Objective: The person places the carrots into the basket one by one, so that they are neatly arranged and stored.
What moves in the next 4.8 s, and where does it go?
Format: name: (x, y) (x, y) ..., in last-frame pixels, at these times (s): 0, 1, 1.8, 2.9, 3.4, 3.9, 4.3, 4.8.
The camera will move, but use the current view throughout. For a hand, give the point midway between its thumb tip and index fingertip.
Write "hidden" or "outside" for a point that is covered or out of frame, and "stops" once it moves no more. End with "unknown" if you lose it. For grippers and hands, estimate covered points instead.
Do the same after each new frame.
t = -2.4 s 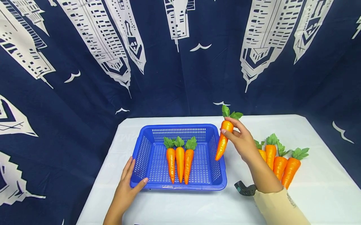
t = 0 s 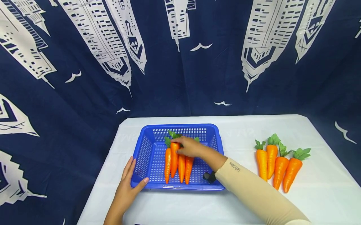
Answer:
yellow-orange toy carrot with small leaves: (262, 164) (262, 164) (262, 164) (262, 164) (262, 164) (263, 168) (262, 166) (252, 163)
right hand: (177, 146) (178, 150) (180, 129) (236, 119) (257, 131) (263, 143) (261, 148) (253, 152)

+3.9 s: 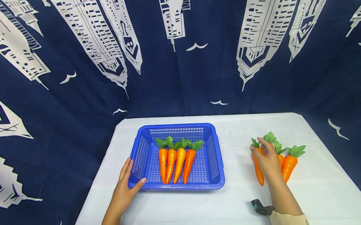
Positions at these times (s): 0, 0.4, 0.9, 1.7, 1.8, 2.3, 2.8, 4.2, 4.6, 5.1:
yellow-orange toy carrot with small leaves: (258, 165) (257, 163) (248, 161) (244, 162) (244, 161) (242, 152) (233, 146) (197, 135) (187, 142) (185, 148)
right hand: (259, 141) (257, 146) (249, 150) (246, 151) (247, 149) (247, 139) (241, 133) (201, 122) (191, 129) (186, 138)

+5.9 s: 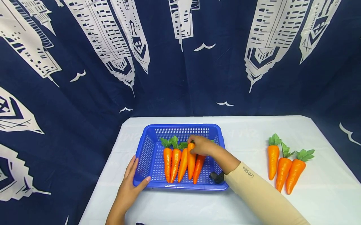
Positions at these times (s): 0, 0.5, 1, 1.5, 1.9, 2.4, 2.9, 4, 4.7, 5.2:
light orange toy carrot with green leaves: (273, 160) (273, 160) (273, 160) (273, 160) (273, 160) (273, 160) (273, 160) (274, 161) (269, 156) (266, 154)
right hand: (194, 149) (193, 153) (193, 153) (192, 141) (199, 129) (230, 119) (253, 126) (277, 136) (269, 140) (267, 144)

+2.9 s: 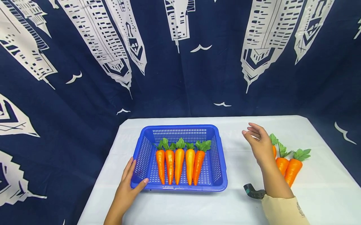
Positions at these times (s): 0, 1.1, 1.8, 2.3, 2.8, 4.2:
light orange toy carrot with green leaves: (274, 152) (270, 161) (265, 156) (262, 154) (259, 159) (240, 145)
right hand: (250, 126) (273, 136) (266, 140) (264, 144) (262, 143) (246, 127)

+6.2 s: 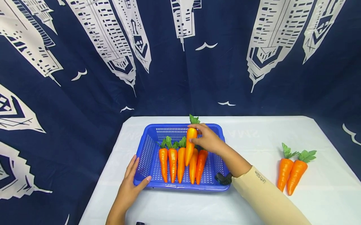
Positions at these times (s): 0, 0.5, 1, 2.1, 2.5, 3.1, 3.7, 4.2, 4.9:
light orange toy carrot with green leaves: (190, 144) (187, 150) (187, 156) (185, 162) stops
right hand: (192, 133) (188, 139) (188, 146) (188, 149) (189, 142) (196, 128) (221, 122) (245, 129) (274, 142)

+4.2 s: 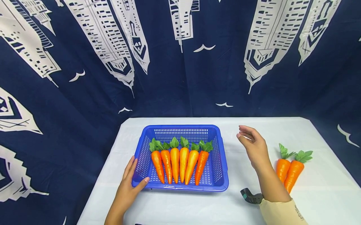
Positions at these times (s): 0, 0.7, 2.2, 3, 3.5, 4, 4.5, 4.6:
thick orange toy carrot with broad leaves: (293, 174) (293, 174) (287, 174) (281, 164) (272, 154) (249, 145) (239, 140) (236, 139)
right hand: (242, 130) (271, 143) (292, 163) (287, 152) (276, 142) (256, 134) (246, 127) (243, 126)

